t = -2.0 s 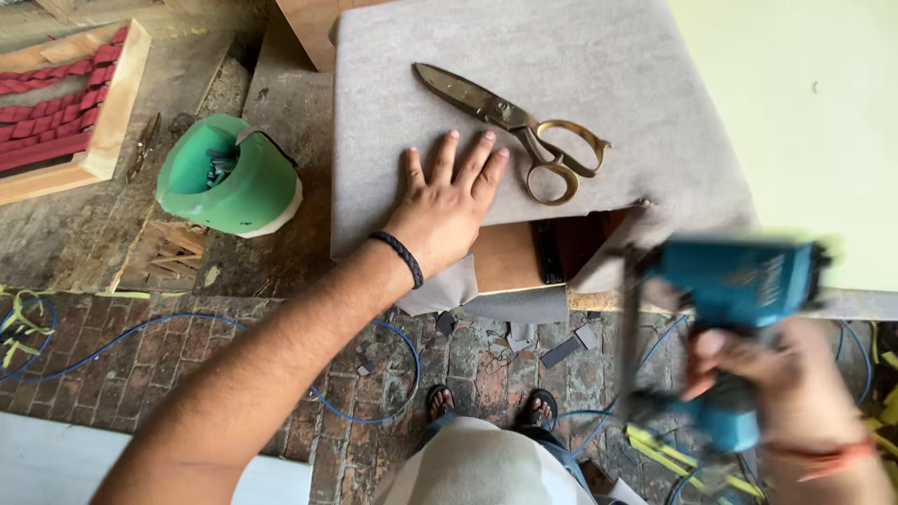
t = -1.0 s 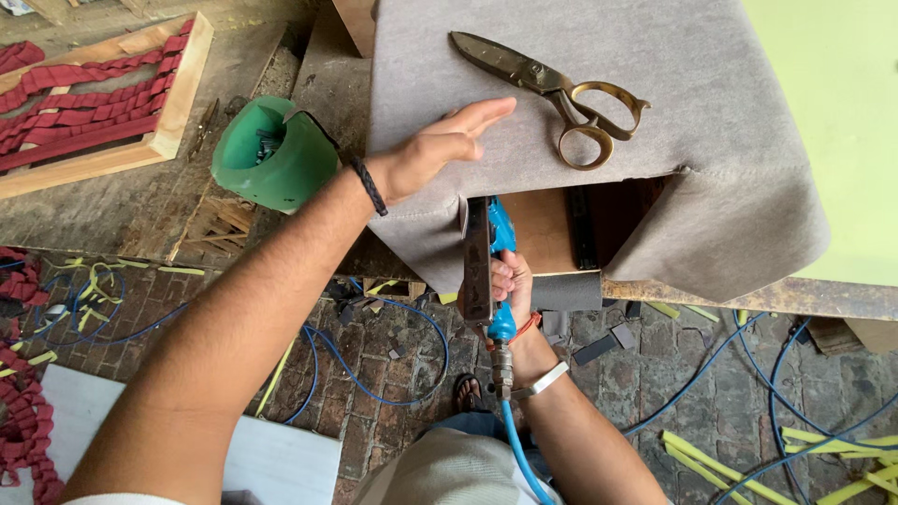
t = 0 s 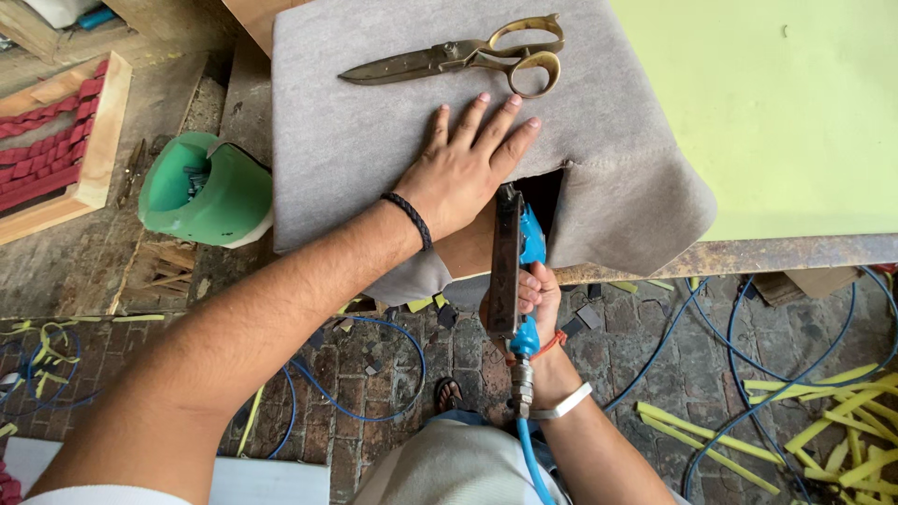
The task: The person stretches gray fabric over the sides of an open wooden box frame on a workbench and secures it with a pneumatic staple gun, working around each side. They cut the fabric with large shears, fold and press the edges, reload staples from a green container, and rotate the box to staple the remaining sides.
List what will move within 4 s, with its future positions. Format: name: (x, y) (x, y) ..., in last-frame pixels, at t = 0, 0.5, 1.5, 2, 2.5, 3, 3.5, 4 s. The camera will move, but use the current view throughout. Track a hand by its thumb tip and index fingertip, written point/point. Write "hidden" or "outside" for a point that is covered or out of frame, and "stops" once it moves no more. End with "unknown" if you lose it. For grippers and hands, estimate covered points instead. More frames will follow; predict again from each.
blue pneumatic staple gun: (518, 264) (476, 257) (389, 63) (397, 62) stops
gray upholstery fabric: (470, 133) (472, 123) (425, 137) (456, 136) (468, 130) (472, 125) (449, 115) (450, 126)
left hand: (494, 168)/(537, 117) (364, 159)/(377, 117) (350, 217)/(335, 195) (362, 218)/(362, 213) (369, 216)/(372, 211) (362, 202)/(330, 156) (367, 199)/(340, 169) (371, 200)/(344, 171)
right hand: (540, 264)/(541, 288) (492, 243)/(495, 265) (369, 114)/(335, 69) (401, 235)/(426, 228) (391, 213)/(391, 203) (385, 192)/(377, 175) (361, 122)/(346, 98) (383, 248)/(389, 211)

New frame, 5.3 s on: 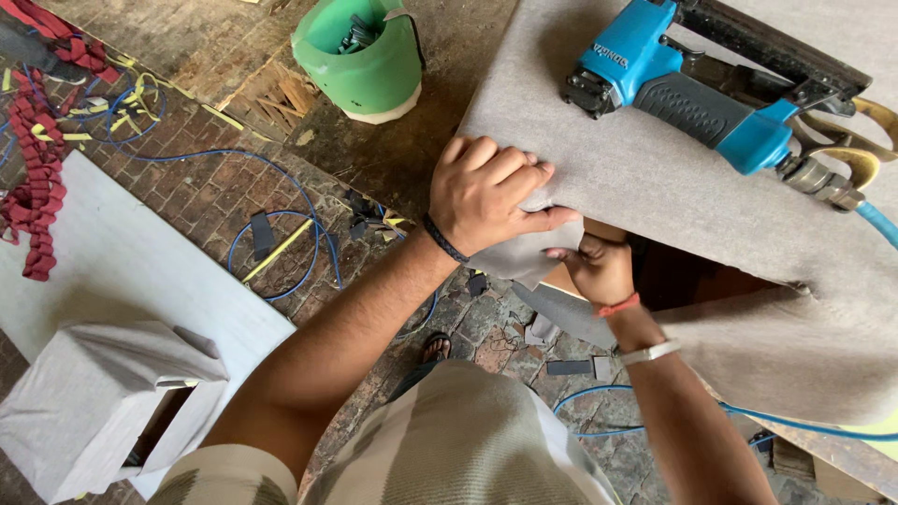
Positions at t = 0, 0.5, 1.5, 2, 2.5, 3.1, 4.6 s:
blue pneumatic staple gun: (702, 95) (702, 95) (716, 152) (595, 306) (564, 272) (566, 268) (542, 247)
gray upholstery fabric: (688, 189) (695, 200) (698, 115) (688, 184) (661, 199) (674, 201) (687, 196)
left hand: (569, 214)/(538, 173) (535, 245)/(484, 235) (535, 242)/(492, 237) (516, 232)/(483, 233) (491, 233)/(471, 232) (466, 269)/(448, 229) (544, 206)/(555, 147)
right hand: (547, 253)/(554, 242) (547, 221)/(553, 207) (688, 204)/(742, 106) (608, 268)/(601, 286) (558, 229)/(561, 231) (562, 220)/(574, 194) (551, 204)/(553, 191)

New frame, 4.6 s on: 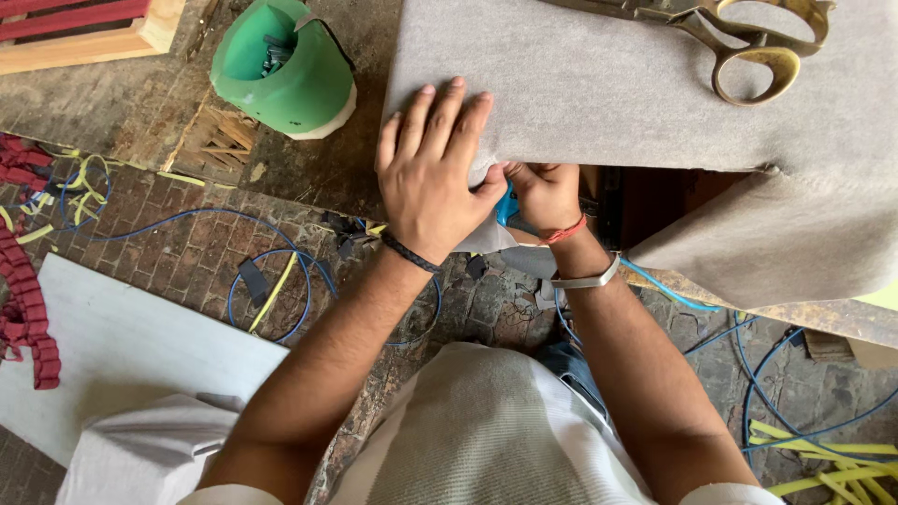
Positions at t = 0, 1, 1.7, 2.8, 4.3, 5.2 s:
blue pneumatic staple gun: (508, 208) (590, 252) (554, 255) (564, 244) (527, 222) (529, 214)
gray upholstery fabric: (638, 112) (619, 97) (633, 105) (636, 115) (598, 98) (602, 87)
left hand: (492, 165)/(481, 100) (476, 142)/(461, 126) (498, 159)/(478, 144) (462, 197)/(465, 152) (450, 168)/(463, 128) (445, 167)/(461, 132)
right hand: (503, 161)/(502, 148) (570, 274)/(560, 250) (522, 277)/(531, 252) (557, 259)/(529, 234) (543, 181)/(510, 198) (545, 100)/(512, 142)

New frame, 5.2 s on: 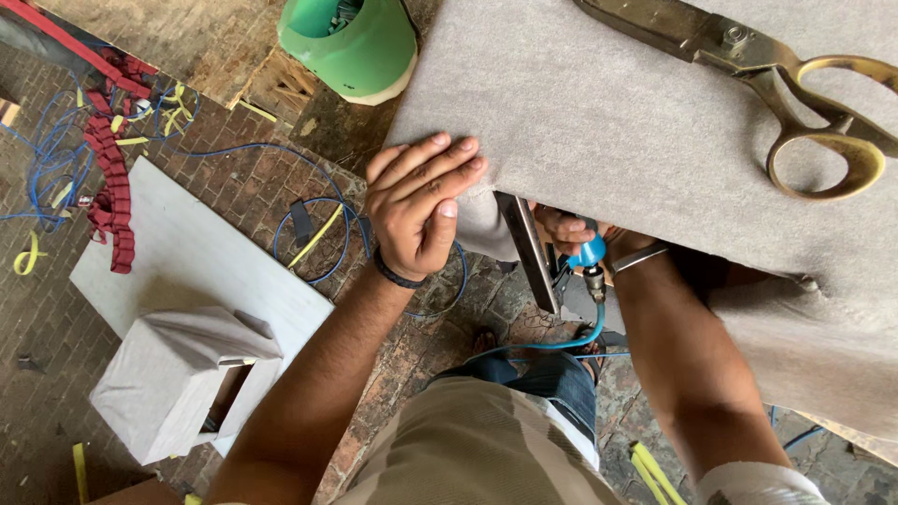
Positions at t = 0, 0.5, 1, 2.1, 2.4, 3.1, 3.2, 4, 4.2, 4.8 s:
blue pneumatic staple gun: (554, 245) (556, 251) (603, 287) (774, 454) (768, 440) (752, 417) (751, 418) (767, 464) (769, 471) outside
gray upholstery fabric: (652, 140) (618, 157) (674, 183) (683, 131) stops
left hand: (449, 196)/(480, 157) (452, 209)/(482, 171) (459, 226)/(489, 180) (590, 260)/(615, 201) (769, 314)/(800, 233) (769, 311)/(815, 245) (766, 312)/(812, 246) (776, 333)/(803, 250) (788, 321)/(799, 247) (779, 303)/(780, 242)
right hand: (604, 124)/(554, 164) (647, 101)/(611, 110) (579, 275)/(586, 280) (710, 483)/(748, 457) (698, 456)/(763, 428) (690, 416)/(735, 404) (686, 413)/(725, 403) (696, 451)/(743, 435) (700, 461)/(739, 450) outside

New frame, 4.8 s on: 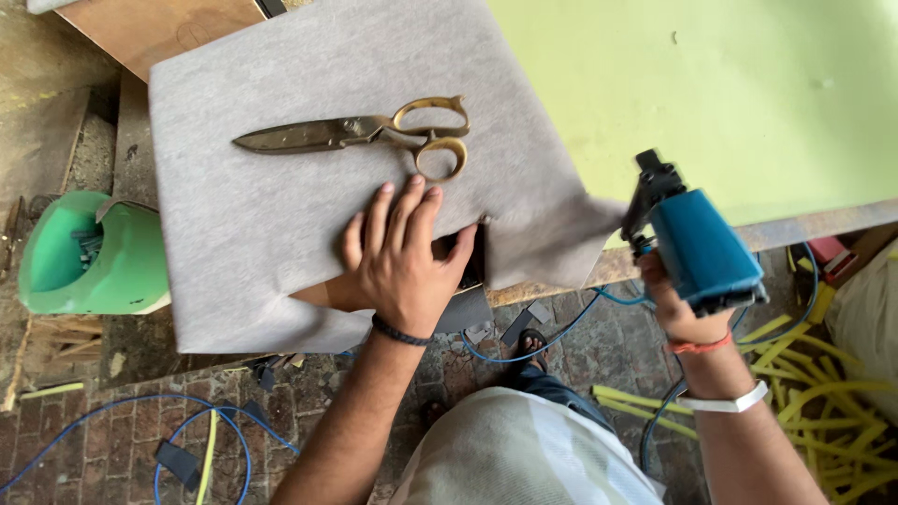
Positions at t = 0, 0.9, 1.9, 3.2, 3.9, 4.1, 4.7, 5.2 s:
blue pneumatic staple gun: (690, 241) (600, 171) stops
large brass-handled shears: (365, 130) (365, 130) (665, 289) (647, 276) (608, 264) (602, 204) (642, 148) (548, 132)
left hand: (467, 221)/(434, 192) (448, 200)/(411, 178) (444, 234)/(454, 213) (444, 235)/(455, 225) (447, 238)/(458, 226) (446, 239)/(457, 229) (438, 238)/(447, 225) (407, 227)/(421, 219)
right hand: (650, 258)/(651, 250) (466, 118)/(445, 84) (729, 351)/(791, 344) (732, 351)/(814, 355) (720, 318)/(789, 309) (740, 240)/(800, 217) (757, 119)/(796, 88) (600, 101)/(602, 83)

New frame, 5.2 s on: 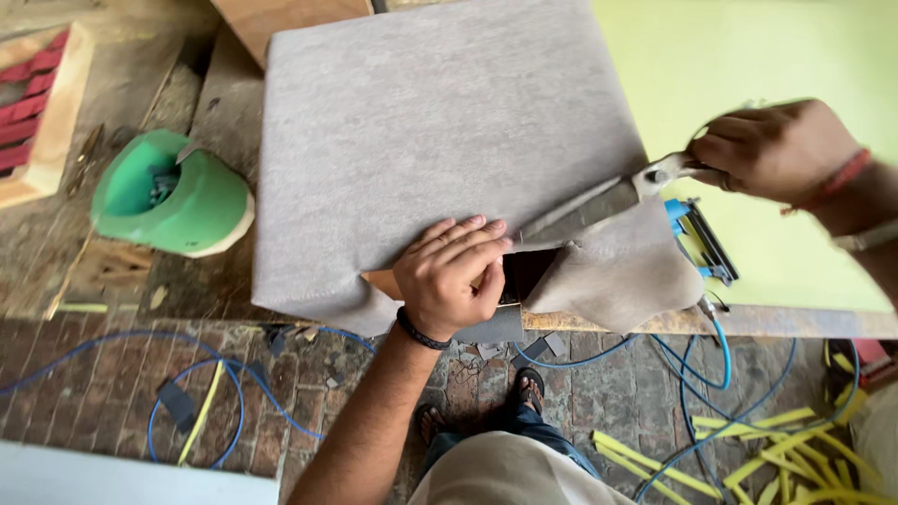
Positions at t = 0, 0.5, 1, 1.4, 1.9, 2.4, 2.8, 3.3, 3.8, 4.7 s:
large brass-handled shears: (638, 187) (536, 113) hidden hidden hidden hidden hidden hidden hidden hidden
left hand: (486, 248)/(500, 243) (447, 255)/(459, 260) (513, 451)/(521, 428) outside outside outside outside outside outside outside
right hand: (694, 167)/(700, 150) (579, 166)/(579, 131) outside outside outside outside outside outside outside outside

